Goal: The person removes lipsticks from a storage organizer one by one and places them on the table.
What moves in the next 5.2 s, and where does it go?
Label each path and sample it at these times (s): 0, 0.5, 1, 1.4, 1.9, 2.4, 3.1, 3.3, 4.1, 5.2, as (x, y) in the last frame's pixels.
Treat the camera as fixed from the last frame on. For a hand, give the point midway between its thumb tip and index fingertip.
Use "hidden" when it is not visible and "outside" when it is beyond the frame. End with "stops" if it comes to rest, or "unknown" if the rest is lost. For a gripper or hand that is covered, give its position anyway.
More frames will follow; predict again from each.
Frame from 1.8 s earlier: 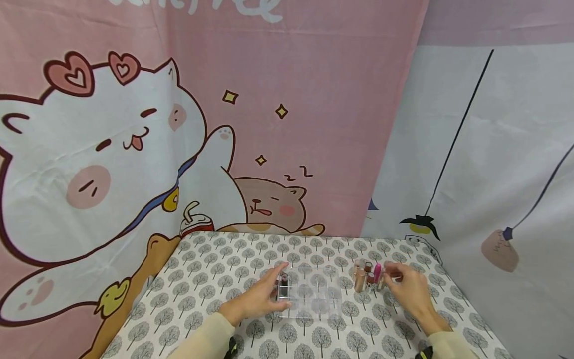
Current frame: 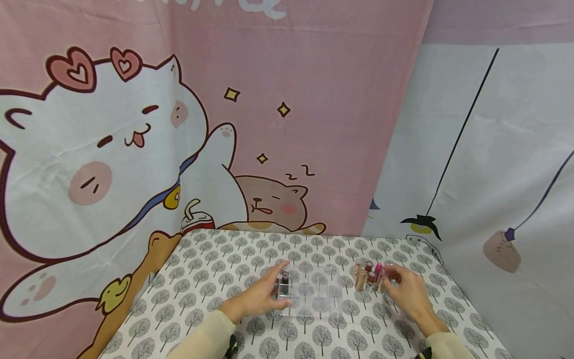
right hand: (391, 275) (391, 273) (390, 269) (384, 265) (377, 264) (368, 265) (351, 269) (346, 270) (323, 272) (302, 278)

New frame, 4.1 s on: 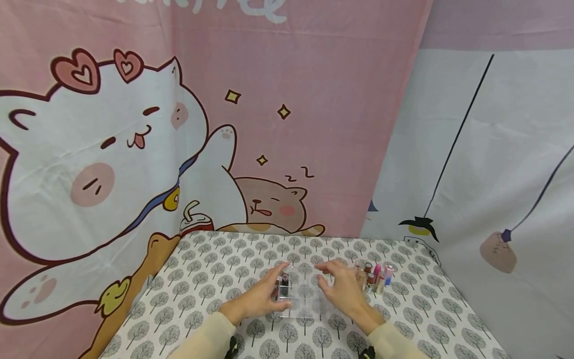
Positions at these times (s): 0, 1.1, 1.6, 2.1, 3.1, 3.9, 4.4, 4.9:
right hand: (323, 274) (303, 279) (297, 280) (294, 280) stops

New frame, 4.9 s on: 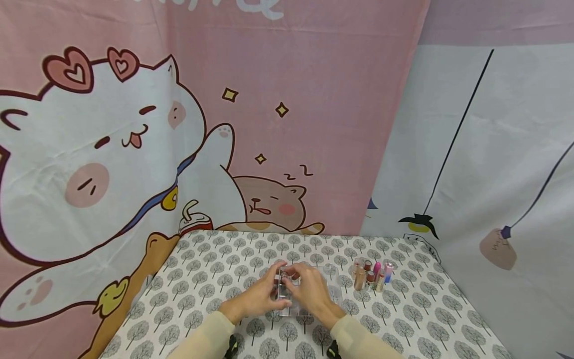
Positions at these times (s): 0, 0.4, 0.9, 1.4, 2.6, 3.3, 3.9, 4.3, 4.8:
black lipstick tube: (283, 282) (284, 281) (286, 278) (290, 276) (313, 274) (328, 269) (346, 266) (358, 264) (372, 263)
right hand: (291, 277) (292, 275) (295, 273) (298, 271) (321, 267) (337, 263) (356, 259) (368, 257) (385, 255)

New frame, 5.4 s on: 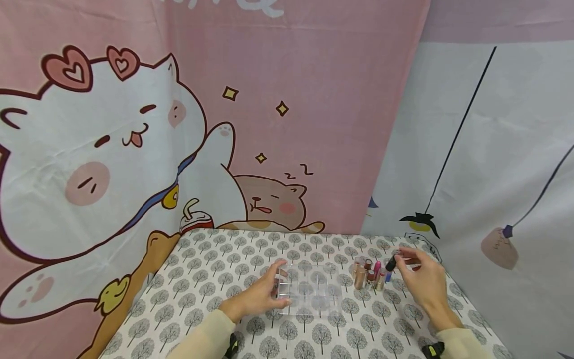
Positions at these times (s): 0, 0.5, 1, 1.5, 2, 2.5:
black lipstick tube: (393, 262) (401, 267) (396, 278) (392, 283) stops
right hand: (405, 254) (413, 259) (407, 271) (403, 276) stops

